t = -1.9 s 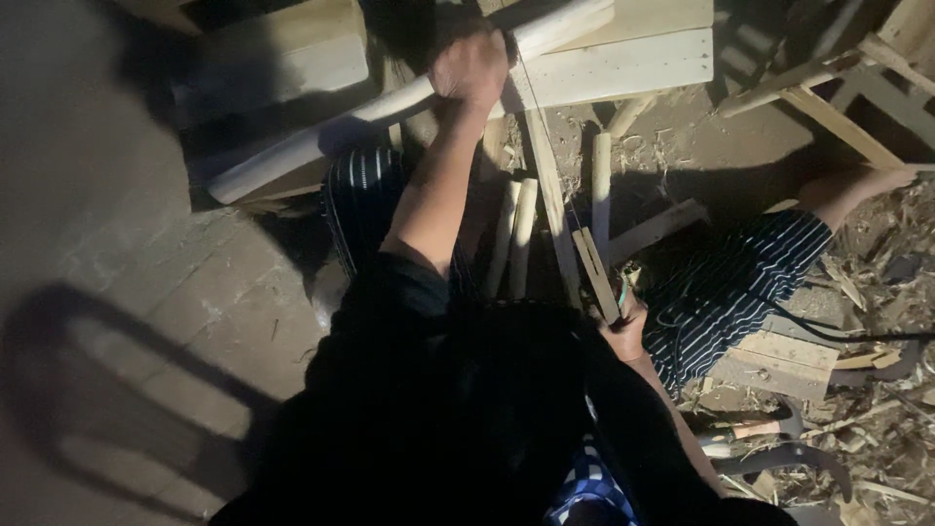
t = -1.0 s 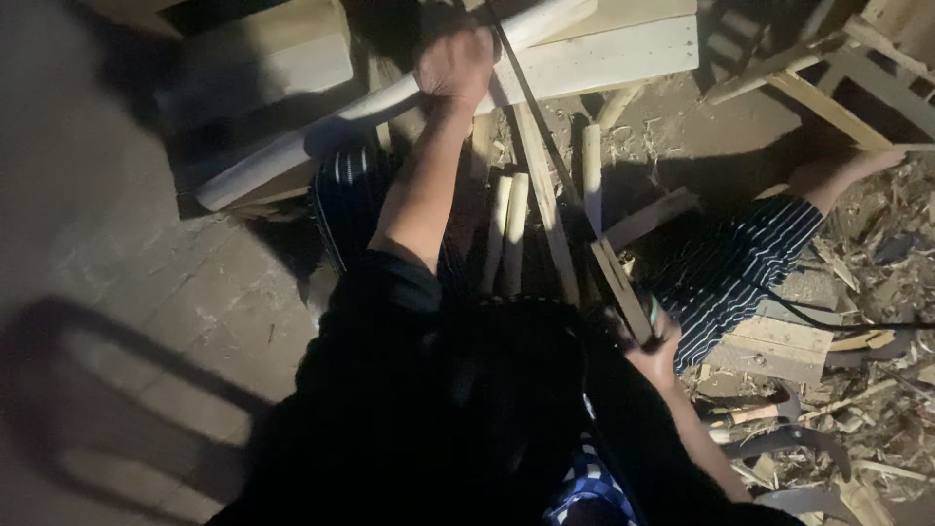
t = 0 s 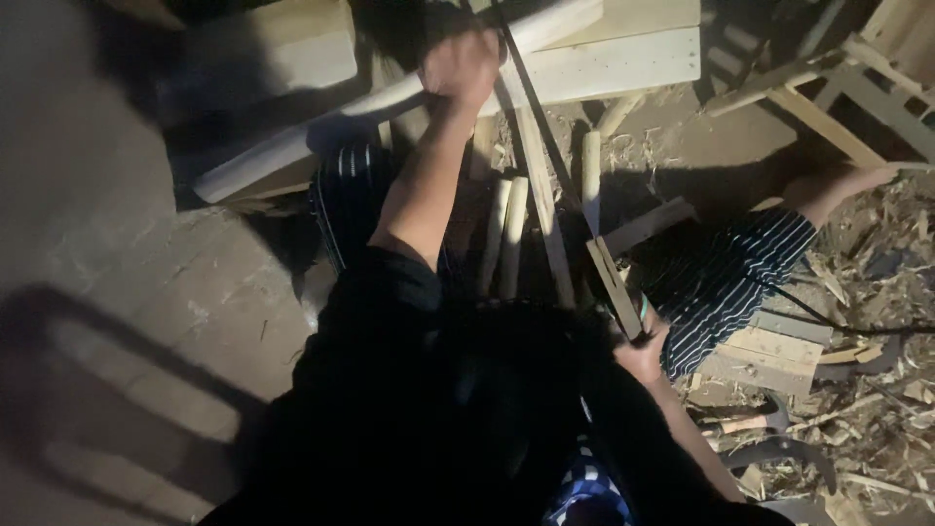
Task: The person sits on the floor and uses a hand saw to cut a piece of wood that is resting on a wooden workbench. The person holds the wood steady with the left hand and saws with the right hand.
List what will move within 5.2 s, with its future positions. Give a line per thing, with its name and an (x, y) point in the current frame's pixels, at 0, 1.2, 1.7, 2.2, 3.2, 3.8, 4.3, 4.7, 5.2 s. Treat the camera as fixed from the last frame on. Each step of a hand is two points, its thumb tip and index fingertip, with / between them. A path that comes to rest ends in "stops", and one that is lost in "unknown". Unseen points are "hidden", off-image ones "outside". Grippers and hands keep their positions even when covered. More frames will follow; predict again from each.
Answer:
hand saw with wooden handle: (587, 225) (544, 88) (545, 107) (544, 110) (537, 94) (534, 103) (533, 106) (549, 155) (567, 195)
right hand: (607, 307)/(620, 300) (560, 183)/(574, 170) (555, 192)/(568, 188) (562, 192)/(573, 206) (552, 175)/(560, 182) (547, 181)/(558, 185) (543, 185)/(564, 206) (560, 227)/(573, 240) (609, 282)/(598, 275)

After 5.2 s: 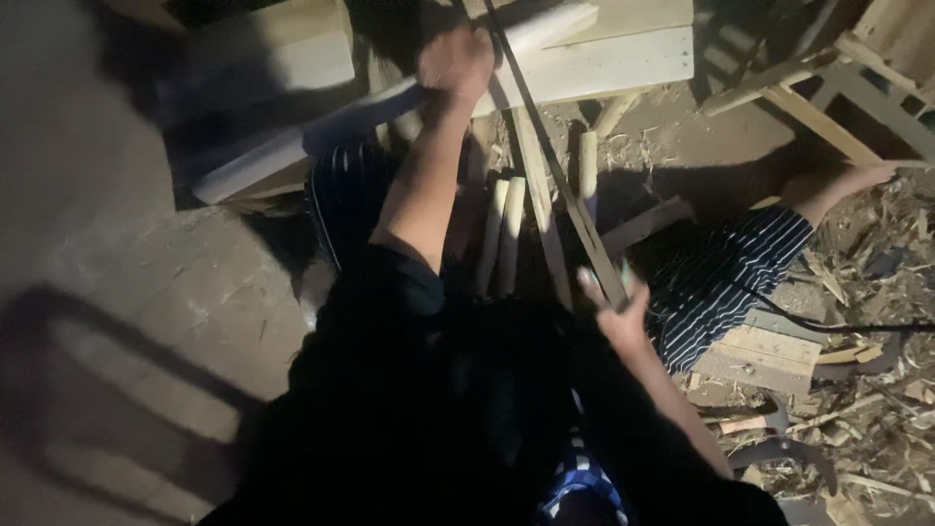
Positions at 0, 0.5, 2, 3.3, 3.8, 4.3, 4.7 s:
hand saw with wooden handle: (564, 190) (585, 242) (561, 177) (582, 236) (528, 82) (581, 243) (534, 112)
right hand: (606, 277)/(594, 270) (600, 323)/(623, 348) (593, 258)/(587, 248) (623, 318)/(608, 317) (545, 168)/(553, 146) (623, 307)/(609, 310) (578, 205)/(587, 183)

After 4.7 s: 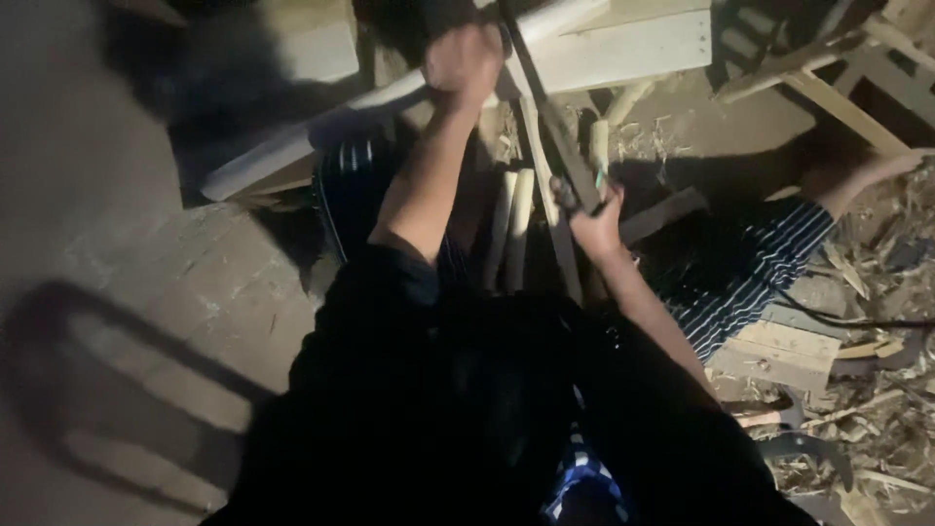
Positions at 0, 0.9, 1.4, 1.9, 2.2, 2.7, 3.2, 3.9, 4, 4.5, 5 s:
hand saw with wooden handle: (542, 102) (592, 218) (565, 140) (575, 152) (536, 78) (587, 234) (612, 215) (591, 227) (585, 229) (552, 122) (572, 188)
right hand: (587, 198)/(596, 175) (638, 293)/(615, 281) (580, 229)/(580, 218) (604, 235)/(604, 215) (550, 160)/(558, 158) (602, 316)/(606, 307) (636, 317)/(652, 308) (604, 319)/(618, 314) (595, 317)/(613, 315) (568, 203)/(577, 213) (583, 267)/(592, 271)

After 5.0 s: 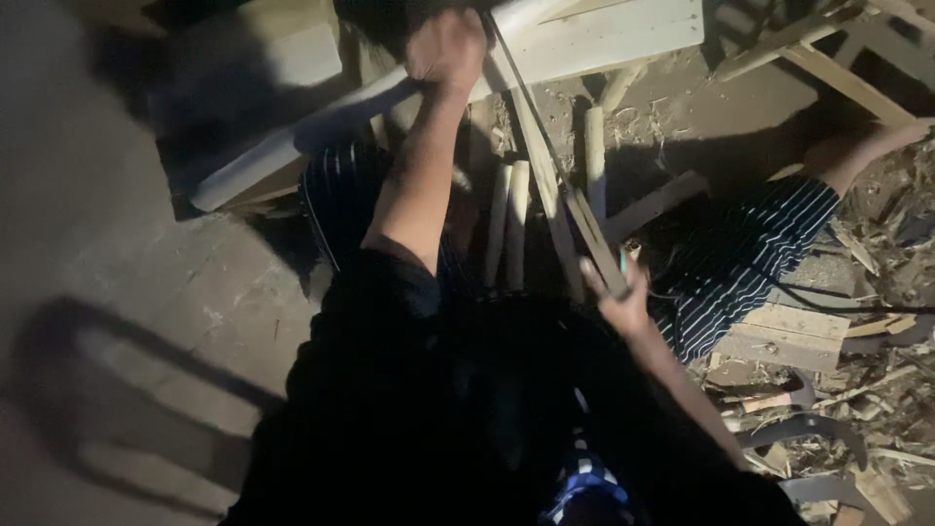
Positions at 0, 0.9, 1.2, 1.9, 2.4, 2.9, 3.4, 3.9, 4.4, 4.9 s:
hand saw with wooden handle: (567, 187) (534, 136) (578, 234) (544, 134) (547, 134) (546, 158) (546, 152) (554, 163) (535, 103) (551, 170)
right hand: (582, 266)/(591, 270) (549, 216)/(555, 201) (622, 316)/(612, 302) (559, 219)/(564, 210) (554, 212)/(569, 203) (562, 239)/(572, 238) (562, 244)/(568, 213) (569, 242)/(578, 236) (549, 186)/(558, 177) (563, 251)/(571, 239)

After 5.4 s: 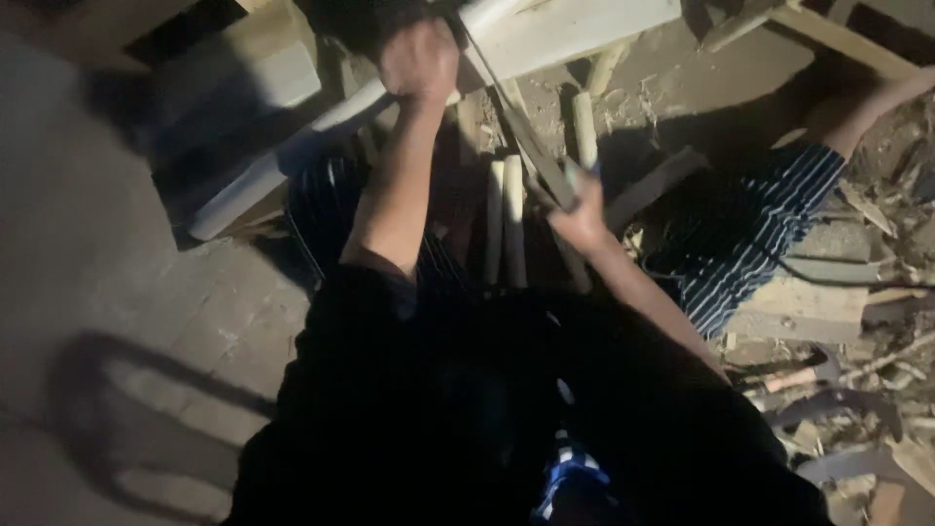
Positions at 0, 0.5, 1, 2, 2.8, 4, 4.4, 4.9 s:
hand saw with wooden handle: (511, 108) (487, 90) (490, 92) (486, 98) (500, 77) (487, 77) (566, 212) (486, 69)
left hand: (435, 20)/(435, 46) (434, 39)/(438, 50) (443, 19)/(446, 48) (450, 30)/(454, 28) (433, 12)/(438, 39) (428, 25)/(434, 40) (430, 20)/(436, 37) (426, 21)/(437, 50)
right hand: (539, 193)/(542, 184) (508, 179)/(521, 180) (509, 186)/(516, 164) (501, 181)/(512, 180) (521, 162)/(531, 167) (513, 151)/(529, 155) (596, 298)/(600, 283) (509, 148)/(522, 151)

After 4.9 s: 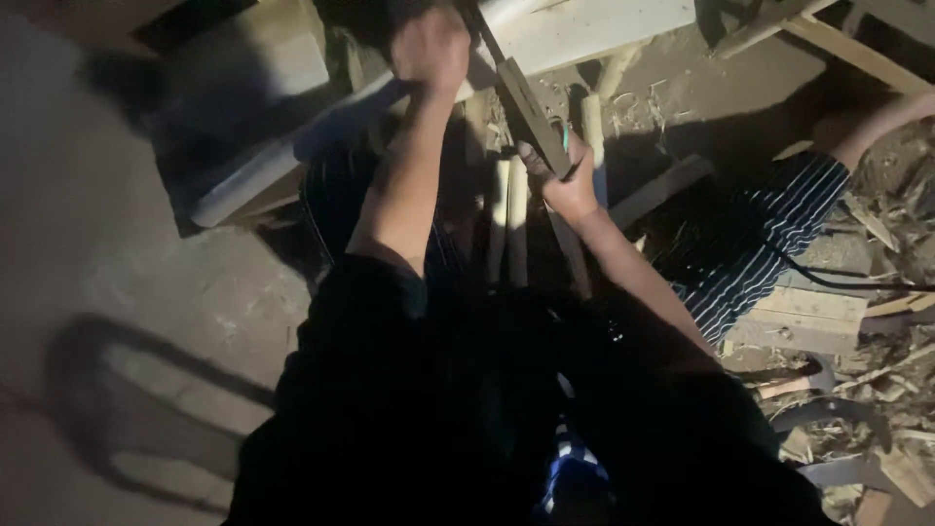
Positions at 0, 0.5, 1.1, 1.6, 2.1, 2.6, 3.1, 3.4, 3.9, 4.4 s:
hand saw with wooden handle: (504, 64) (584, 225) (514, 76) (570, 190) (528, 118) (548, 154) (543, 147) (580, 221) (509, 67) (577, 215)
right hand: (524, 146)/(537, 149) (619, 307)/(616, 302) (532, 169)/(540, 155) (590, 269)/(597, 255) (547, 203)/(563, 207) (566, 231)/(580, 208) (563, 232)/(572, 206) (618, 294)/(610, 295) (527, 150)/(536, 150) (605, 296)/(607, 274)

